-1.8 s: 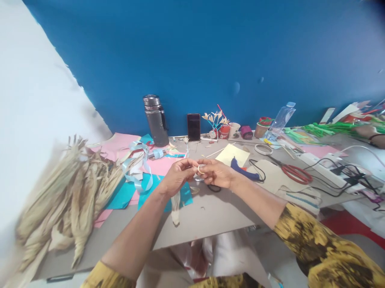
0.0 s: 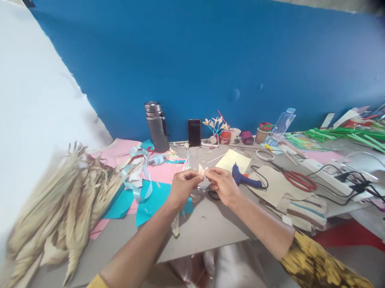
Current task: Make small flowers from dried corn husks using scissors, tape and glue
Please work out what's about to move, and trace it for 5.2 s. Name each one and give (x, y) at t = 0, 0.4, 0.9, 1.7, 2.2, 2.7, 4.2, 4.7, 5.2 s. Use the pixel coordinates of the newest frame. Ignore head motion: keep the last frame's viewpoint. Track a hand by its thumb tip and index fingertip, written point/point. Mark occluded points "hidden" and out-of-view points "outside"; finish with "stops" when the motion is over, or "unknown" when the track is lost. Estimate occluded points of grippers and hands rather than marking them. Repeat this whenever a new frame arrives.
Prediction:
small corn husk petals: (202, 171) (201, 171) (204, 169) (199, 168) (198, 168) (195, 166) (198, 164) (213, 163) (218, 172)
left hand: (205, 177)/(201, 182) (205, 176)/(204, 179) (203, 175)/(202, 173) (200, 174)/(196, 177) (199, 173)/(194, 178) (197, 172)/(193, 174) (196, 169)/(192, 179) (186, 166)/(186, 173) (186, 192)/(190, 192)
right hand: (204, 172)/(206, 176) (205, 171)/(206, 175) (207, 169)/(209, 173) (204, 169)/(204, 173) (199, 170)/(201, 172) (196, 166)/(199, 171) (200, 167)/(202, 171) (215, 166)/(216, 170) (221, 175)/(221, 178)

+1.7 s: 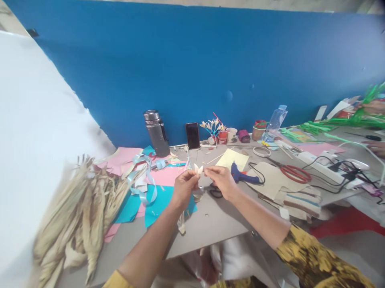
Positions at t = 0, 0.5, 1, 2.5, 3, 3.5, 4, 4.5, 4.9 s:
small corn husk petals: (199, 170) (198, 170) (195, 168) (198, 166) (212, 164) (217, 172) (216, 176) (206, 181) (206, 179)
left hand: (201, 175)/(197, 178) (200, 174)/(195, 179) (197, 173)/(194, 176) (196, 171)/(194, 180) (187, 169)/(188, 175) (189, 193)/(193, 193) (200, 194)/(199, 194) (200, 193)/(198, 192) (201, 186)/(199, 184)
right hand: (204, 170)/(204, 174) (199, 171)/(201, 174) (196, 168)/(199, 173) (200, 169)/(202, 172) (213, 167)/(215, 170) (219, 175)/(220, 177) (218, 178)/(219, 181) (210, 182)/(212, 185) (209, 179)/(211, 182)

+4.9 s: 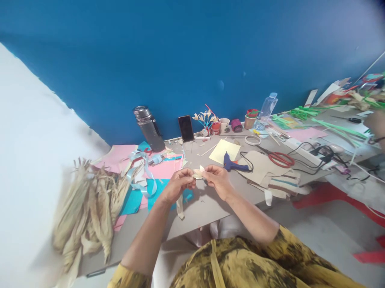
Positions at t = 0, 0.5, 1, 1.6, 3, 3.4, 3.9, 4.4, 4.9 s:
small corn husk petals: (199, 173) (199, 167) (203, 162) (203, 162) (204, 170) (197, 172) (201, 171) stops
left hand: (195, 179)/(193, 177) (201, 170)/(199, 174) (203, 168)/(200, 172) (205, 169)/(202, 171) (199, 176)/(199, 179) (194, 173)/(196, 175) (169, 166)/(172, 167) unknown
right hand: (202, 172)/(204, 174) (202, 170)/(204, 172) (203, 167)/(206, 168) (203, 168)/(205, 168) (207, 166)/(207, 166) (203, 170)/(200, 170) (201, 173)/(198, 174) (198, 171)/(196, 174) (192, 174)/(196, 178)

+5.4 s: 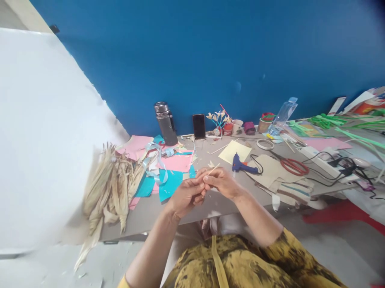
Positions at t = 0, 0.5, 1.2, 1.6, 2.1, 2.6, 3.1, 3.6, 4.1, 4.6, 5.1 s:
thin corn husk strip: (209, 174) (214, 178) (214, 194) (219, 199) (220, 196) (207, 189) (217, 187) (225, 180) (221, 186) (219, 190) (232, 179)
left hand: (207, 184)/(207, 190) (213, 192)/(211, 200) (213, 204)/(214, 212) (217, 207)/(217, 215) (218, 209)/(219, 214) (217, 205)/(217, 206) (220, 205)/(222, 206) (203, 201)/(204, 196) (213, 206)/(217, 213) (213, 203)/(214, 212) (181, 254)/(170, 281)
right hand: (204, 179)/(203, 186) (210, 182)/(206, 185) (218, 181)/(215, 186) (222, 179)/(219, 190) (223, 176)/(223, 185) (216, 198)/(210, 194) (215, 193)/(219, 202) (223, 181)/(220, 188) (219, 191)/(220, 198) (219, 199)/(215, 206) (229, 182)/(227, 189)

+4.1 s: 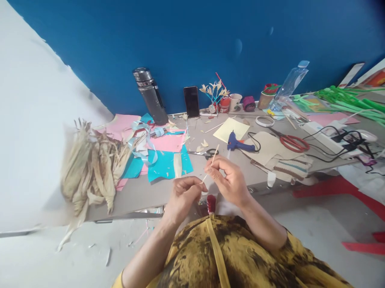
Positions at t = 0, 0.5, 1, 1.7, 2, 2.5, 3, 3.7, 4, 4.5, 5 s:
thin corn husk strip: (211, 164) (209, 169) (223, 156) (216, 161) (217, 159) (212, 170) (201, 162) (203, 168) (201, 170) (203, 167) (203, 171)
left hand: (202, 186)/(206, 192) (202, 182)/(203, 192) (168, 232)/(156, 257) (210, 183)/(211, 188) (214, 182)/(208, 187) (200, 174)/(202, 178) (195, 164)/(195, 162) (200, 171)/(200, 170) (199, 169)/(197, 169) (199, 170)/(205, 167) (199, 172)/(197, 161)
right hand: (208, 169)/(209, 176) (207, 178)/(202, 185) (219, 159)/(217, 167) (206, 173)/(206, 178) (213, 163)/(211, 168) (204, 172)/(210, 174) (204, 166)/(205, 168) (205, 166)/(204, 174) (205, 170)/(201, 176) (204, 169)/(202, 176) (204, 170)/(206, 178)

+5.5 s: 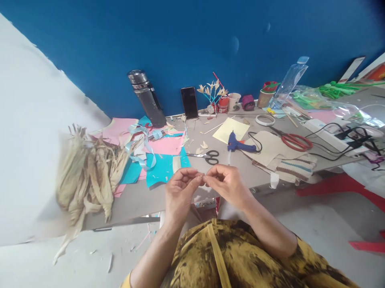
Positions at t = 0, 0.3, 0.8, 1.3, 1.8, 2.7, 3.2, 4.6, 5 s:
thin corn husk strip: (203, 176) (202, 177) (203, 179) (203, 180) (201, 180) (200, 184) (204, 190) (201, 189) (202, 187)
left hand: (201, 176)/(195, 173) (198, 176)/(193, 174) (200, 178)/(197, 177) (201, 180)/(201, 183) (199, 178)/(198, 180) (196, 176)/(194, 180) (197, 177)/(195, 181) (195, 179)/(195, 185) (197, 180)/(198, 178)
right hand: (202, 178)/(206, 183) (202, 180)/(204, 184) (204, 181)/(206, 186) (204, 182)/(205, 184) (199, 188)/(196, 173) (196, 187)/(198, 185) (198, 178)/(197, 186) (196, 189)/(199, 193) (199, 186)/(201, 192)

